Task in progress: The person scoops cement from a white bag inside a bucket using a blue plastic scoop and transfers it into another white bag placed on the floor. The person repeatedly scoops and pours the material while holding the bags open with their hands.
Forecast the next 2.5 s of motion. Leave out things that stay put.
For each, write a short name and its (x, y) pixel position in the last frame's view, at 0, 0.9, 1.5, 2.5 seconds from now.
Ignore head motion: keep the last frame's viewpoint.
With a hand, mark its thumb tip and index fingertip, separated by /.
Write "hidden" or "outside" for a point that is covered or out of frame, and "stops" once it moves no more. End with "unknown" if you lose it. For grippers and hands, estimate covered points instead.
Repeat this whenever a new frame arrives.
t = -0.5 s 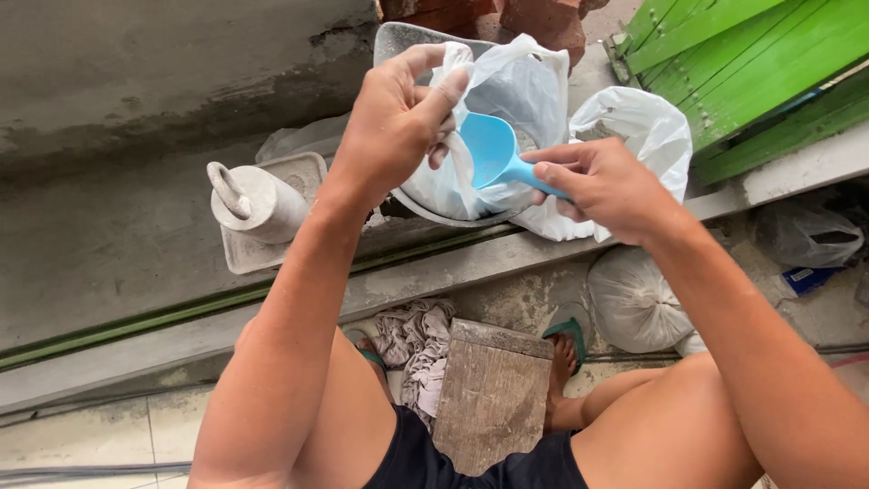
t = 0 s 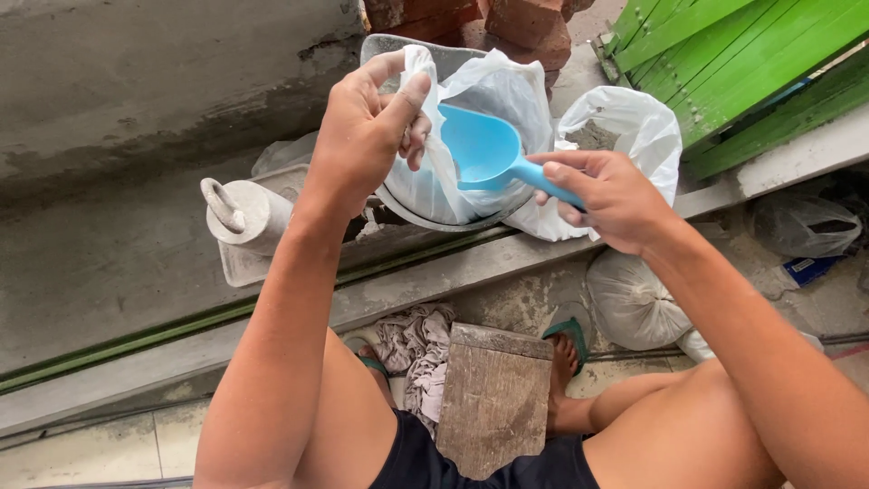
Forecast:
blue plastic scoop: (492, 153) (729, 103) (679, 175) (731, 78)
large white plastic cement bag: (482, 129) (445, 131) stops
small white plastic cement bag: (614, 143) (614, 143) (590, 171) (651, 201)
left hand: (428, 77)/(435, 61) (568, 70)/(585, 19) (590, 258)/(593, 220) (568, 153)/(555, 121)
right hand: (544, 169)/(522, 163) (846, 163)/(796, 137) (685, 208)/(684, 186) (772, 153)/(794, 102)

